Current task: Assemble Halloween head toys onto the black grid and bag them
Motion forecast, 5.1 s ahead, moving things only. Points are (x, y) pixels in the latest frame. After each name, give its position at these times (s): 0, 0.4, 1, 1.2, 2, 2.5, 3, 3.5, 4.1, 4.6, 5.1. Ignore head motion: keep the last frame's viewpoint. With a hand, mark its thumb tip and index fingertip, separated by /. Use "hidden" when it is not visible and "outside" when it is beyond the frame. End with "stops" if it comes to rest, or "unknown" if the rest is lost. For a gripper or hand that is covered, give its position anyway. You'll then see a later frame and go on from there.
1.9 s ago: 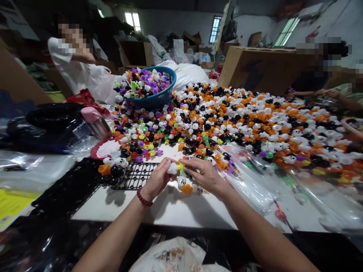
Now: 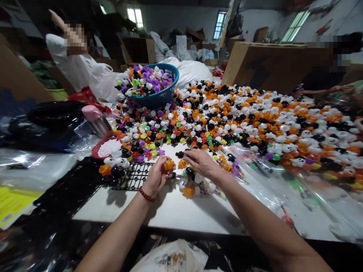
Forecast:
orange pumpkin head: (168, 165) (171, 174) (176, 182) (177, 179) hidden hidden hidden hidden hidden hidden hidden
black-capped toy stick: (180, 155) (182, 173) (182, 183) (183, 181) hidden hidden hidden hidden hidden hidden hidden
purple-capped toy stick: hidden hidden hidden hidden hidden (190, 152) (193, 159) (187, 166) (185, 186) (205, 159) hidden
black toy head: hidden hidden hidden hidden hidden hidden (170, 143) (178, 164) (180, 182) hidden hidden
left hand: (166, 158)/(169, 160) (171, 163)/(173, 170) (177, 170)/(176, 178) (176, 166)/(175, 176) (164, 153)/(167, 152) (177, 144)/(180, 141) (174, 145)/(172, 146) (176, 153)/(177, 163) (177, 174)/(179, 181) (180, 159)/(180, 161) (186, 152)/(184, 157)
right hand: (183, 157)/(183, 160) (185, 176)/(183, 177) (184, 183)/(184, 189) (184, 180)/(186, 182) (197, 154)/(193, 149) (191, 157)/(188, 145) (197, 164)/(194, 159) (191, 169)/(186, 166) (188, 188)/(184, 189) (208, 165)/(204, 158) (192, 159)/(185, 147)

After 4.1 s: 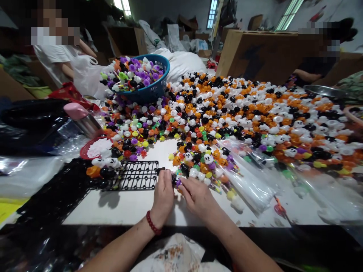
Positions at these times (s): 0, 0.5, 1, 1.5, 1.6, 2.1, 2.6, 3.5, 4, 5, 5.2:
purple-capped toy stick: (179, 183) (198, 154) hidden hidden hidden hidden hidden hidden hidden hidden hidden
white ghost head: hidden hidden hidden hidden (180, 121) (179, 150) (182, 162) hidden hidden hidden hidden
yellow-capped toy stick: hidden hidden hidden (191, 151) (194, 148) (187, 150) (187, 162) hidden hidden hidden hidden
black toy head: hidden hidden hidden hidden hidden hidden hidden hidden (183, 121) (184, 153) (175, 154)
red-capped toy stick: hidden hidden hidden hidden hidden hidden hidden hidden (202, 138) (188, 152) (181, 153)
left hand: (170, 171)/(173, 178) (173, 156)/(174, 157) (180, 148)/(178, 154) (185, 123)/(184, 119) (184, 123)/(182, 120) (178, 145)/(181, 149) (179, 153)/(180, 162) (197, 139)/(195, 142) (189, 124)/(186, 122) (182, 147)/(181, 153) (177, 145)/(178, 155)
right hand: (182, 185)/(177, 186) (201, 160)/(198, 153) (186, 155)/(178, 143) (195, 154)/(192, 143) (196, 152)/(194, 141) (191, 152)/(186, 145) (188, 162)/(188, 166) (199, 147)/(193, 138) (205, 144)/(200, 137) (189, 155)/(187, 159) (184, 155)/(182, 160)

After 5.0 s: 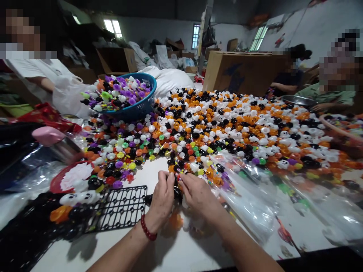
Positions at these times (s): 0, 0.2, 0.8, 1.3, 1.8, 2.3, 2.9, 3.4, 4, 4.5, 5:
black toy head: (174, 180) (165, 182) (166, 188) (156, 194) (148, 226) outside outside outside outside outside outside
red-capped toy stick: (179, 178) (171, 180) (170, 191) (165, 195) (166, 217) (165, 261) outside outside outside outside outside
left hand: (172, 173)/(171, 179) (166, 171)/(168, 181) (164, 177)/(163, 192) (154, 182)/(159, 190) (151, 207)/(156, 214) (159, 270)/(166, 257) outside outside (154, 267)/outside (154, 261)/(158, 271) (159, 260)/outside
right hand: (180, 181)/(179, 187) (174, 182)/(172, 189) (171, 193)/(174, 202) (168, 201)/(165, 204) (168, 225)/(164, 208) (169, 271)/(162, 231) outside outside outside outside outside

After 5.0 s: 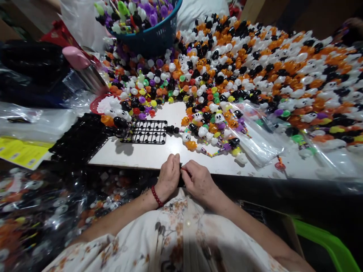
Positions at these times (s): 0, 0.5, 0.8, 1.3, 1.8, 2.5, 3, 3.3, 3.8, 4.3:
left hand: (177, 155)/(177, 165) (172, 150)/(176, 160) (174, 152)/(177, 163) (178, 152)/(182, 159) unknown
right hand: (184, 169)/(182, 174) (183, 167)/(183, 169) (184, 168)/(184, 171) (184, 159)/(187, 162) (182, 160)/(186, 162) (185, 165)/(183, 167) (184, 170)/(182, 175) (182, 166)/(181, 164) (184, 162)/(180, 160) (187, 159)/(185, 156)

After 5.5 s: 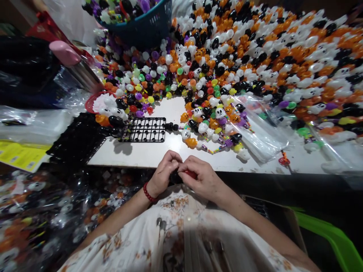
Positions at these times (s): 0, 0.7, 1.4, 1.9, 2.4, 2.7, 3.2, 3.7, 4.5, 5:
black toy head: (175, 175) (164, 150) (164, 146) (161, 144) (158, 145) (161, 146) (164, 148) (166, 147) (165, 149) (171, 146)
red-capped toy stick: (190, 174) (180, 143) (173, 123) stops
yellow-capped toy stick: hidden hidden (169, 98) (169, 104) (163, 137) (165, 144) (168, 146) (169, 144) (167, 147) (176, 142)
left hand: (178, 162)/(181, 163) (157, 141)/(163, 142) (151, 143)/(153, 139) (145, 141)/(149, 139) (142, 141)/(147, 143) (145, 142)/(150, 142) (148, 142)/(155, 142) (150, 142)/(156, 144) (155, 142)/(159, 145) (166, 147)/(164, 137)
right hand: (182, 174)/(180, 177) (177, 136)/(171, 135) (170, 102)/(167, 100) (165, 103)/(163, 100) (152, 137)/(148, 134) (155, 143)/(150, 143) (157, 145)/(159, 148) (157, 141)/(162, 140) (157, 146)/(160, 148) (181, 122)/(177, 122)

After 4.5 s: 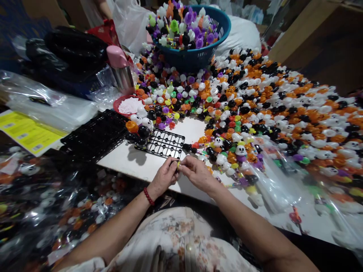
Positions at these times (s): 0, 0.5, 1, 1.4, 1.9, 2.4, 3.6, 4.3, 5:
black toy head: (175, 165) (181, 164) (187, 172) (187, 172) (187, 172) (187, 172) hidden hidden hidden
red-capped toy stick: (196, 146) (196, 144) (201, 132) (213, 161) (226, 178) (232, 167) (233, 174) (226, 178) (217, 165)
yellow-capped toy stick: (179, 165) (189, 162) (189, 165) (189, 165) (189, 165) (189, 165) hidden hidden hidden
black toy head: hidden hidden hidden hidden hidden (206, 119) (215, 165) (220, 173) (210, 162)
left hand: (178, 162)/(179, 164) (187, 169)/(186, 158) (180, 135)/(180, 133) (191, 112)/(191, 110) (198, 105)/(199, 102) (209, 115)/(208, 115) (213, 158)/(216, 164) (221, 163)/(220, 170) (209, 150)/(207, 158)
right hand: (179, 166)/(181, 169) (204, 147)/(200, 145) (200, 135)/(197, 128) (214, 164)/(209, 155) (227, 183)/(225, 172) (235, 171)/(228, 161) (235, 181)/(232, 174) (230, 182)/(224, 178) (218, 173)/(222, 158)

